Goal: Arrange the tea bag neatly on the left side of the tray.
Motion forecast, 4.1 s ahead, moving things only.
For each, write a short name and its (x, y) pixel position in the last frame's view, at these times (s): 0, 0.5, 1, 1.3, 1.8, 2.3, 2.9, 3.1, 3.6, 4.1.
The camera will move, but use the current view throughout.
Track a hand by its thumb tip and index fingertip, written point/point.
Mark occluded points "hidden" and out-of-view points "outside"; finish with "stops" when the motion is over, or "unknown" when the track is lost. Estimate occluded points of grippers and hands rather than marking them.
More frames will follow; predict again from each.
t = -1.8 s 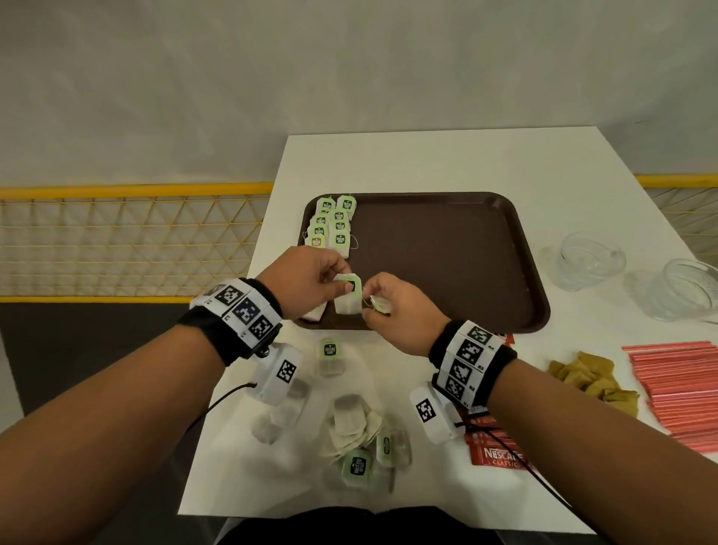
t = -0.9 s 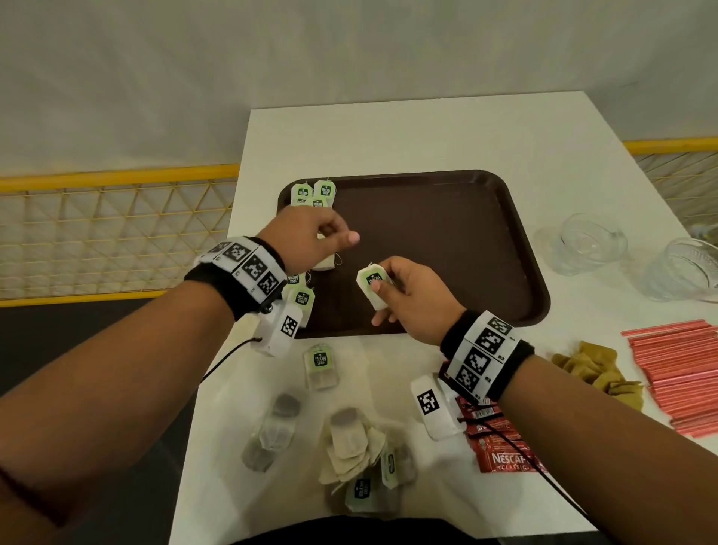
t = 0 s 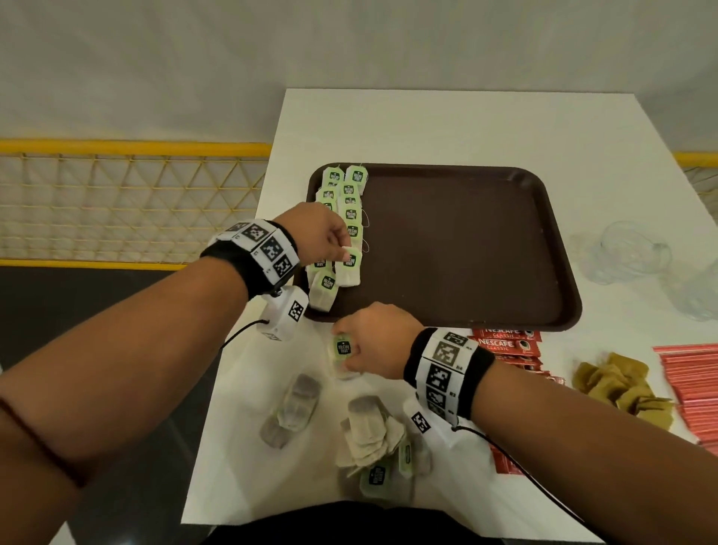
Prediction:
green-tagged tea bag: (343, 352) (367, 366) (364, 371) (387, 362) (417, 356) (424, 316) (418, 286) (422, 281) (413, 291) (412, 294)
green-tagged tea bag: (300, 401) (300, 401) (294, 405) (322, 364) (369, 334) (377, 297) (381, 278) (358, 245) (347, 275) hidden
left hand: (350, 257)/(345, 249) (351, 246)/(341, 242) (320, 401)/(271, 385) (331, 379)/(312, 363) (363, 342)/(372, 338) (367, 304)/(372, 293) (378, 266)/(383, 264) (351, 234)/(356, 233) (353, 266)/(350, 251) (402, 276)/(395, 274)
right hand: (344, 359)/(331, 331) (363, 370)/(364, 345) (370, 363)/(379, 360) (377, 347)/(385, 345) (401, 324)/(389, 343) (378, 311)/(394, 313) (382, 285)/(385, 284) (403, 282)/(402, 277) (394, 297)/(400, 286) (383, 291)/(396, 293)

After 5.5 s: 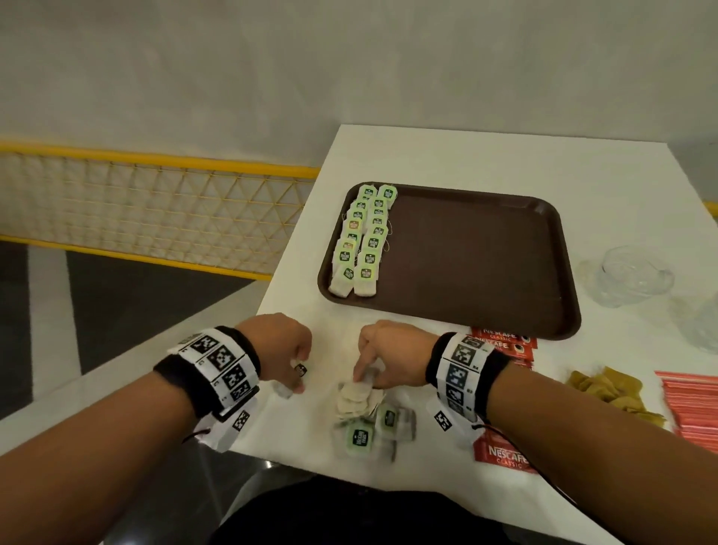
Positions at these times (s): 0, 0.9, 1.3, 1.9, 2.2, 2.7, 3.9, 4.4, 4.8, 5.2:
green-tagged tea bag: (293, 378) (373, 300) (370, 268) (363, 282) stops
green-tagged tea bag: (368, 376) (399, 296) (412, 284) (411, 289) (401, 289) (381, 263) (404, 205) (408, 196) (406, 206) (402, 192)
green-tagged tea bag: (395, 421) (395, 421) (395, 421) (395, 421) (395, 421) (396, 422) (411, 322) (417, 298) (418, 279) (438, 252)
left hand: (305, 387)/(304, 358) (373, 290)/(374, 290) (373, 260)/(374, 260) (370, 297)/(368, 274) (403, 286)/(397, 276) (380, 265)/(374, 259) (413, 190)/(408, 180) (403, 209)/(397, 201) (407, 207)/(405, 201) (448, 165)/(433, 183)
right hand: (368, 380)/(352, 376) (375, 316)/(377, 296) (404, 292)/(402, 281) (406, 289)/(405, 291) (396, 284)/(397, 285) (381, 410)/(391, 379) (416, 327)/(417, 323) (420, 308)/(425, 302) (419, 286)/(419, 280) (438, 261)/(438, 257)

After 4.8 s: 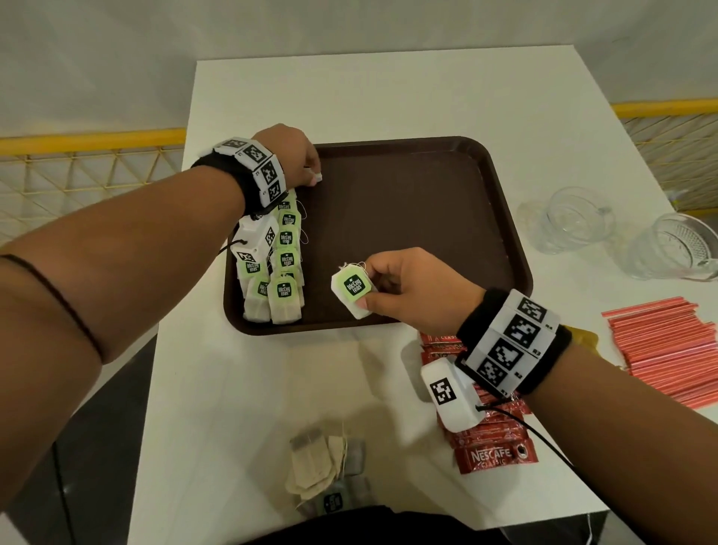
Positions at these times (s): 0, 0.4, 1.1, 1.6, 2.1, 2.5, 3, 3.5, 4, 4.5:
green-tagged tea bag: (315, 176) (305, 162) stops
green-tagged tea bag: (355, 289) (372, 247) (350, 186) (309, 184) stops
green-tagged tea bag: (311, 457) (311, 457) (311, 457) (311, 457) (311, 457) (306, 446) (302, 395) (309, 347) (332, 224) (312, 199)
green-tagged tea bag: hidden hidden hidden hidden hidden (331, 443) (343, 379) (344, 354) (372, 283) (388, 273)
left hand: (318, 177)/(313, 169) (360, 125)/(344, 149) (349, 180)/(349, 167) (307, 180)/(295, 168) (322, 291)/(311, 285) (316, 482)/(298, 450) (298, 396)/(303, 387) (315, 335)/(319, 328) (317, 211)/(314, 206) (308, 184)/(291, 184)
right hand: (358, 299)/(356, 289) (374, 257)/(372, 251) (365, 262)/(369, 236) (341, 372)/(334, 356) (341, 487)/(315, 438) (325, 432)/(326, 420) (339, 378)/(348, 373) (309, 358)/(323, 358) (360, 281)/(357, 272) (381, 277)/(383, 267)

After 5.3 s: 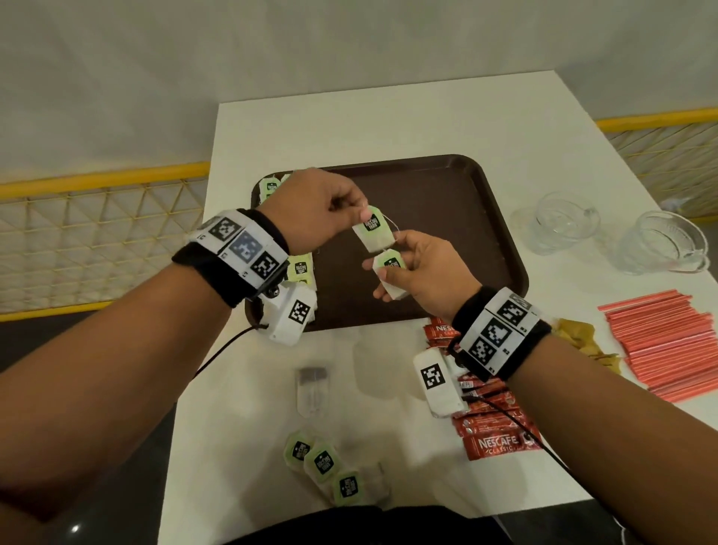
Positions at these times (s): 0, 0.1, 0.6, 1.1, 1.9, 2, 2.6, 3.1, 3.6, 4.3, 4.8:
green-tagged tea bag: (374, 228) (354, 215) (323, 225) stops
green-tagged tea bag: (392, 273) (392, 274) (401, 265) (397, 266) (377, 256) (365, 229) (322, 244) stops
green-tagged tea bag: (313, 390) (313, 390) (313, 390) (313, 390) (313, 390) (313, 390) (304, 388) (311, 384) (348, 375) (369, 363) (385, 322)
green-tagged tea bag: (300, 451) (300, 451) (300, 451) (300, 451) (300, 451) (300, 451) (300, 451) (300, 451) (301, 445) (286, 339) (320, 286)
left hand: (368, 211)/(364, 213) (351, 197)/(349, 199) (324, 209)/(319, 210) (325, 217)/(328, 216) (377, 245)/(376, 240) (359, 217)/(361, 210) (320, 232)/(313, 225) (302, 270)/(297, 272) (306, 473)/(315, 426) (292, 352)/(280, 330) (318, 279)/(324, 262)
right hand: (377, 268)/(378, 244) (379, 267)/(377, 249) (394, 250)/(387, 259) (401, 266)/(386, 262) (376, 261)/(370, 266) (370, 267)/(366, 266) (307, 398)/(295, 368) (318, 387)/(318, 371) (346, 375)/(344, 365) (340, 374)/(366, 358) (391, 321)/(384, 299)

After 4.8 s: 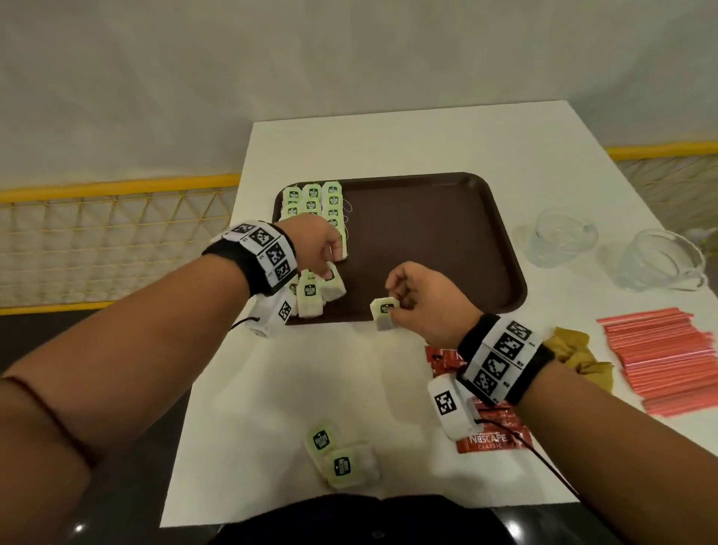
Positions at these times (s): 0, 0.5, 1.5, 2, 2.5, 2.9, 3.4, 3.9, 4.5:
green-tagged tea bag: (384, 312) (382, 302) (332, 281) (338, 282) (338, 282) (338, 282) hidden hidden hidden
green-tagged tea bag: (330, 282) (338, 259) (337, 250) stops
green-tagged tea bag: (322, 443) (322, 443) (322, 443) (322, 443) (327, 443) (336, 366) (346, 285) (339, 295) hidden
green-tagged tea bag: (347, 466) (347, 466) (347, 466) (343, 467) (351, 427) (365, 343) (392, 306) (396, 310) (380, 292)
left hand: (328, 276)/(335, 261) (338, 254)/(342, 237) (336, 274)/(330, 265) (340, 325)/(334, 315) (327, 456)/(329, 424) (342, 369)/(347, 357) (338, 276)/(341, 268) (344, 291)/(337, 283) (379, 278)/(377, 280)
right hand: (391, 316)/(386, 294) (387, 303)/(385, 289) (347, 388)/(343, 361) (359, 488)/(350, 441) (364, 428)/(373, 422) (361, 359)/(355, 346) (385, 316)/(384, 306) (384, 303)/(390, 304) (369, 298)/(380, 303)

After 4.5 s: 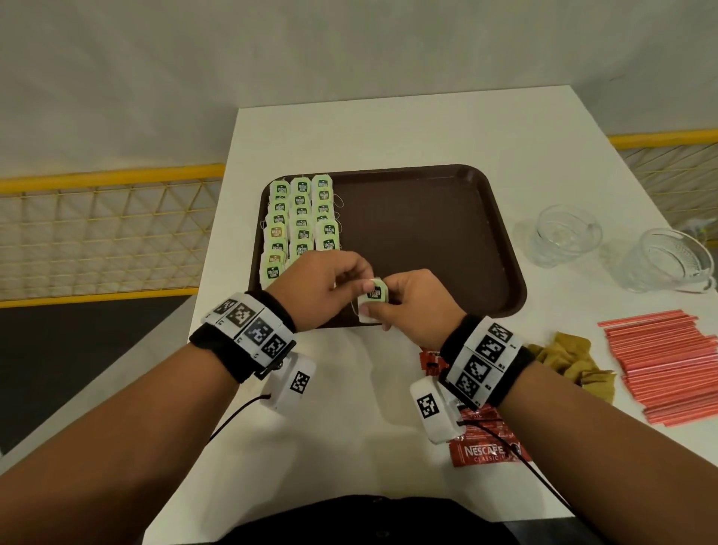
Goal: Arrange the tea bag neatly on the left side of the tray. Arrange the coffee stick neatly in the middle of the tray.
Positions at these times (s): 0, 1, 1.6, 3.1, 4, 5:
green-tagged tea bag: (372, 299) (329, 300) (324, 299) stops
red Nescafe coffee stick: hidden hidden hidden hidden (468, 364) (389, 246)
bunch of red coffee sticks: (456, 338) (456, 338) (471, 341) (486, 342) (493, 344) (487, 260)
left hand: (371, 284)/(370, 287) (334, 304)/(334, 296) (468, 375)/(464, 351) (492, 354)/(485, 339) (464, 378)/(458, 374) (385, 241)/(379, 236)
right hand: (361, 305)/(372, 310) (446, 344)/(447, 327) (483, 371)/(476, 356) (494, 352)/(503, 363) (488, 362)/(493, 362) (488, 270)/(490, 266)

